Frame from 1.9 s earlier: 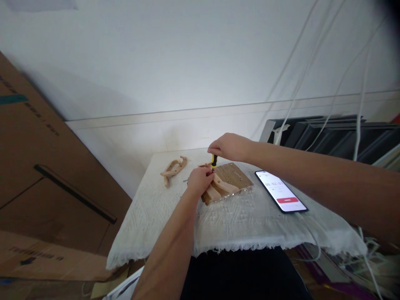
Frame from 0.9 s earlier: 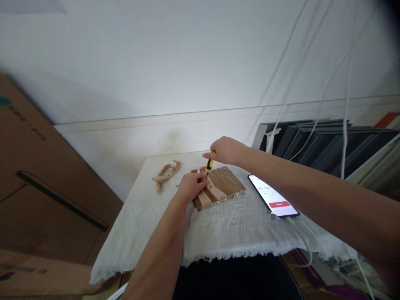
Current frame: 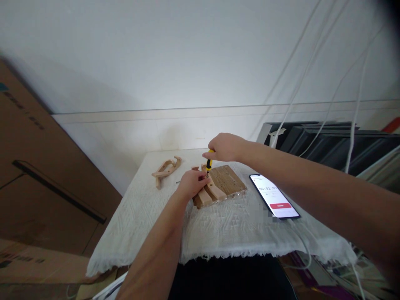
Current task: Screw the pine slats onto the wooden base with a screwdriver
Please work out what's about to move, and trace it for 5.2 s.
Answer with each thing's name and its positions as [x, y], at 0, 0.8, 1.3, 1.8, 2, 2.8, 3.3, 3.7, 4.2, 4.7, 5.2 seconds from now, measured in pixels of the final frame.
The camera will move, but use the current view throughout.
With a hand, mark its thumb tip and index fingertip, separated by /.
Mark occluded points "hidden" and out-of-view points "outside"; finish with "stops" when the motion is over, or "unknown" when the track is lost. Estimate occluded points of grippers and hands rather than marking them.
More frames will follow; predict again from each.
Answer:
right hand: [204, 155]/[212, 155] [206, 155]/[208, 155] [202, 155]/[205, 156] [203, 155]/[209, 156] [203, 150]/[210, 151] [203, 154]/[212, 155] [203, 151]/[210, 152] [201, 155]/[210, 155] [199, 160]/[200, 160] [205, 164]/[202, 155] [209, 167]/[205, 165]

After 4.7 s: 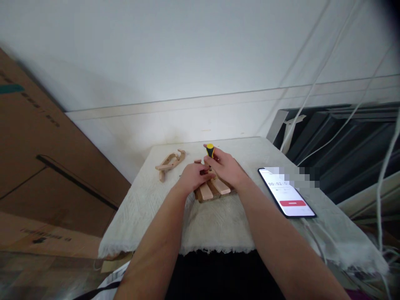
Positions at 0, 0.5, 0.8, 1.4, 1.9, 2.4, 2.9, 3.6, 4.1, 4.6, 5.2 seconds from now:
right hand: [206, 157]/[204, 147] [210, 160]/[206, 158] [207, 161]/[209, 154] [206, 162]/[211, 157] [208, 157]/[206, 155] [208, 158]/[213, 151] [207, 159]/[212, 154] [208, 157]/[213, 152] [207, 157]/[212, 156] stops

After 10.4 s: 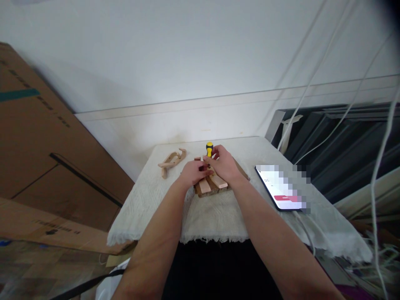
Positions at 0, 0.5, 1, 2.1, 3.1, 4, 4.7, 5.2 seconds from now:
yellow and black screwdriver: [209, 152] [216, 148] [213, 150] [211, 150] [212, 150] [212, 150] [203, 163] [208, 157]
left hand: [213, 171]/[207, 174] [210, 169]/[210, 170] [208, 170]/[211, 168] [209, 175]/[212, 173] [209, 174]/[212, 173] [206, 172]/[205, 176] [154, 160]/[157, 172] [172, 168]/[169, 170]
right hand: [206, 157]/[211, 154] [212, 150]/[217, 148] [210, 153]/[214, 150] [209, 153]/[213, 150] [209, 153]/[213, 151] [208, 155]/[209, 150] [200, 167]/[199, 161] [205, 162]/[204, 156]

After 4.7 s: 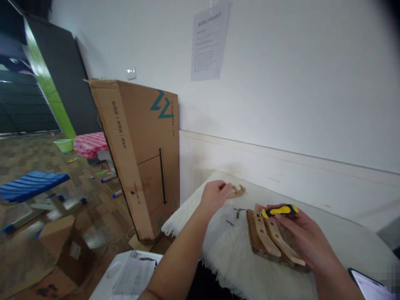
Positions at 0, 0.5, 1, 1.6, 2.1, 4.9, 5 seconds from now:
yellow and black screwdriver: [279, 212] [286, 209] [289, 208] [289, 208] [298, 207] hidden [305, 211]
left hand: [232, 183]/[229, 194] [232, 196]/[227, 195] [235, 196]/[235, 190] [240, 209]/[241, 208] [261, 207]/[260, 206] [286, 234]/[285, 236] [285, 234]/[285, 236]
right hand: [276, 214]/[273, 207] [282, 212]/[279, 205] [287, 209]/[286, 204] [285, 208]/[284, 204] [297, 206]/[296, 204] unknown

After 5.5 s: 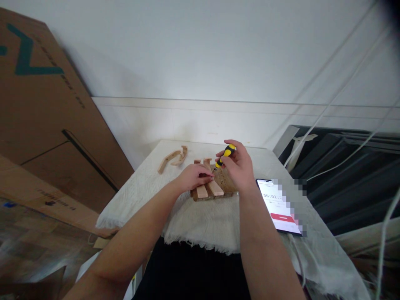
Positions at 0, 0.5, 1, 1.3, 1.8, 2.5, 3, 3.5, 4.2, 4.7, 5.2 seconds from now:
yellow and black screwdriver: [224, 157] [220, 159] [217, 159] [216, 159] [215, 158] [215, 159] [216, 160] [213, 159] [214, 159] [208, 160] [206, 160]
right hand: [223, 158]/[224, 143] [219, 159]/[219, 146] [215, 158]/[214, 143] [216, 154]/[216, 148] [218, 153]/[213, 142] [214, 156]/[215, 147] [215, 158]/[210, 150] [208, 160]/[212, 153] [210, 160]/[211, 156] [209, 161]/[204, 160] [206, 161]/[205, 154]

